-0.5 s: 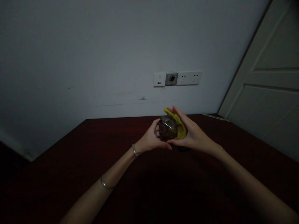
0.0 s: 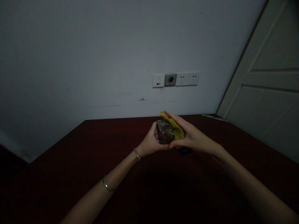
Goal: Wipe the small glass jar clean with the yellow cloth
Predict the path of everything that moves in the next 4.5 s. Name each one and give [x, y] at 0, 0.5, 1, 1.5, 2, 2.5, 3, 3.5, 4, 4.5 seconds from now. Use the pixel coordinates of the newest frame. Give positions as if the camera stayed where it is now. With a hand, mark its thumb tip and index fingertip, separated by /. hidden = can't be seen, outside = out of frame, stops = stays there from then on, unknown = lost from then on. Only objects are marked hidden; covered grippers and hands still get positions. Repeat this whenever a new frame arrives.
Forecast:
small faceted glass jar: [165, 132] [164, 131] [160, 130] [159, 129] [159, 130] [162, 133] [161, 132] [162, 134] [162, 134] [159, 130]
left hand: [174, 147]/[166, 124] [173, 147]/[165, 123] [169, 143]/[162, 124] [167, 141]/[160, 124] [167, 142]/[161, 124] [169, 147]/[164, 126] [168, 146]/[163, 126] [169, 148]/[164, 127] [169, 149]/[164, 126] [167, 143]/[162, 124]
right hand: [168, 146]/[165, 112] [168, 142]/[164, 113] [174, 136]/[164, 119] [177, 136]/[163, 124] [176, 134]/[162, 123] [179, 133]/[165, 121] [180, 134]/[162, 128] [183, 135]/[161, 129] [180, 132]/[162, 122] [181, 134]/[161, 125]

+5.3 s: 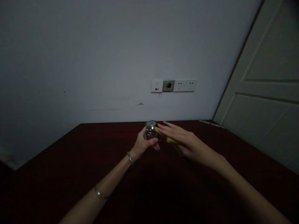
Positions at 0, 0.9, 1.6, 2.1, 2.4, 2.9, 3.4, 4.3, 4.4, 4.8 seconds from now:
small faceted glass jar: [152, 131] [156, 136] [156, 136] [155, 135] [157, 137] [157, 135] [158, 137] [158, 137] [158, 136] [153, 132]
yellow cloth: [171, 139] [171, 135] [171, 136] [168, 134] [169, 132] [166, 132] [168, 130] [166, 131] [166, 131] [164, 137]
left hand: [159, 140]/[155, 129] [164, 149]/[159, 133] [165, 149]/[159, 132] [163, 147]/[157, 129] [165, 151]/[158, 131] [165, 146]/[158, 130] [166, 148]/[159, 130] [167, 150]/[159, 131] [166, 149]/[159, 131] [161, 142]/[154, 128]
right hand: [176, 141]/[158, 130] [179, 139]/[161, 126] [180, 139]/[161, 128] [183, 143]/[157, 131] [185, 142]/[160, 128] [177, 143]/[154, 135] [179, 141]/[157, 130] [179, 143]/[156, 132] [179, 142]/[156, 132] [176, 145]/[153, 139]

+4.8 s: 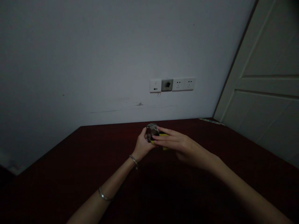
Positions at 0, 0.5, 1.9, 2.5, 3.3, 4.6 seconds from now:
small faceted glass jar: [152, 133] [155, 133] [157, 134] [159, 136] [161, 137] [158, 138]
yellow cloth: [164, 138] [172, 136] [170, 136] [173, 143] stops
left hand: [161, 143]/[154, 129] [162, 139]/[157, 133] [164, 141]/[159, 135] [166, 146]/[159, 130] [166, 154]/[162, 134] [162, 152]/[158, 130]
right hand: [176, 145]/[153, 140] [176, 136]/[161, 125] [176, 140]/[159, 126] [170, 144]/[159, 124] [164, 148]/[162, 122] [176, 142]/[159, 127]

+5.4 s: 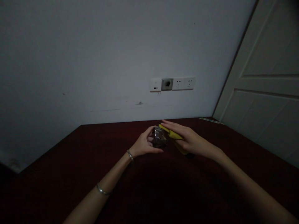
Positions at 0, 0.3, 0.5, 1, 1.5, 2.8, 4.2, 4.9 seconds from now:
small faceted glass jar: [159, 137] [159, 136] [157, 135] [161, 139] [157, 135] [159, 139] [153, 129] [155, 130]
yellow cloth: [176, 136] [175, 138] [174, 139] [174, 136] [174, 139] [173, 137] [173, 142] [173, 138]
left hand: [163, 153]/[159, 129] [163, 151]/[159, 128] [162, 150]/[157, 127] [165, 155]/[161, 130] [162, 149]/[158, 128] [164, 154]/[161, 129] [160, 143]/[155, 125] [162, 143]/[158, 125]
right hand: [178, 139]/[161, 124] [180, 141]/[160, 125] [180, 142]/[159, 129] [179, 138]/[161, 125] [179, 139]/[158, 131] [177, 140]/[158, 128] [174, 140]/[157, 130] [175, 139]/[160, 125]

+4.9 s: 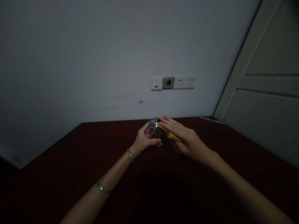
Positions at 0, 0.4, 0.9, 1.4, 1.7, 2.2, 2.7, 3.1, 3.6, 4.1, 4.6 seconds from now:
small faceted glass jar: [156, 128] [156, 130] [152, 124] [156, 128] [153, 126] [155, 129] [157, 134] [156, 132] [158, 135] [156, 132] [155, 129]
left hand: [162, 142]/[158, 124] [162, 144]/[158, 125] [159, 136]/[155, 121] [160, 143]/[157, 123] [158, 139]/[153, 120] [161, 143]/[156, 123] [161, 148]/[157, 125] [162, 145]/[157, 125] [164, 148]/[159, 126] [162, 145]/[157, 125] [159, 138]/[156, 127]
right hand: [175, 137]/[160, 124] [178, 134]/[165, 119] [172, 139]/[157, 127] [173, 137]/[160, 123] [174, 138]/[160, 124] [177, 138]/[156, 128] [180, 138]/[158, 128] [177, 140]/[155, 132] [177, 138]/[157, 127] [175, 142]/[153, 133] [175, 136]/[159, 126]

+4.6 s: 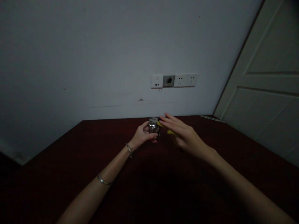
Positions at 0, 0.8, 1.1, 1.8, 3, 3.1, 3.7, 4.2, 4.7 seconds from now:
yellow cloth: [170, 131] [172, 130] [172, 132] [169, 132] [166, 130] [166, 130] [167, 132] [169, 129] [162, 131]
left hand: [159, 135]/[156, 124] [161, 134]/[158, 126] [163, 136]/[160, 125] [164, 141]/[159, 123] [160, 133]/[156, 122] [161, 134]/[156, 122] [161, 134]/[158, 122] [163, 141]/[160, 123] [159, 132]/[156, 120]

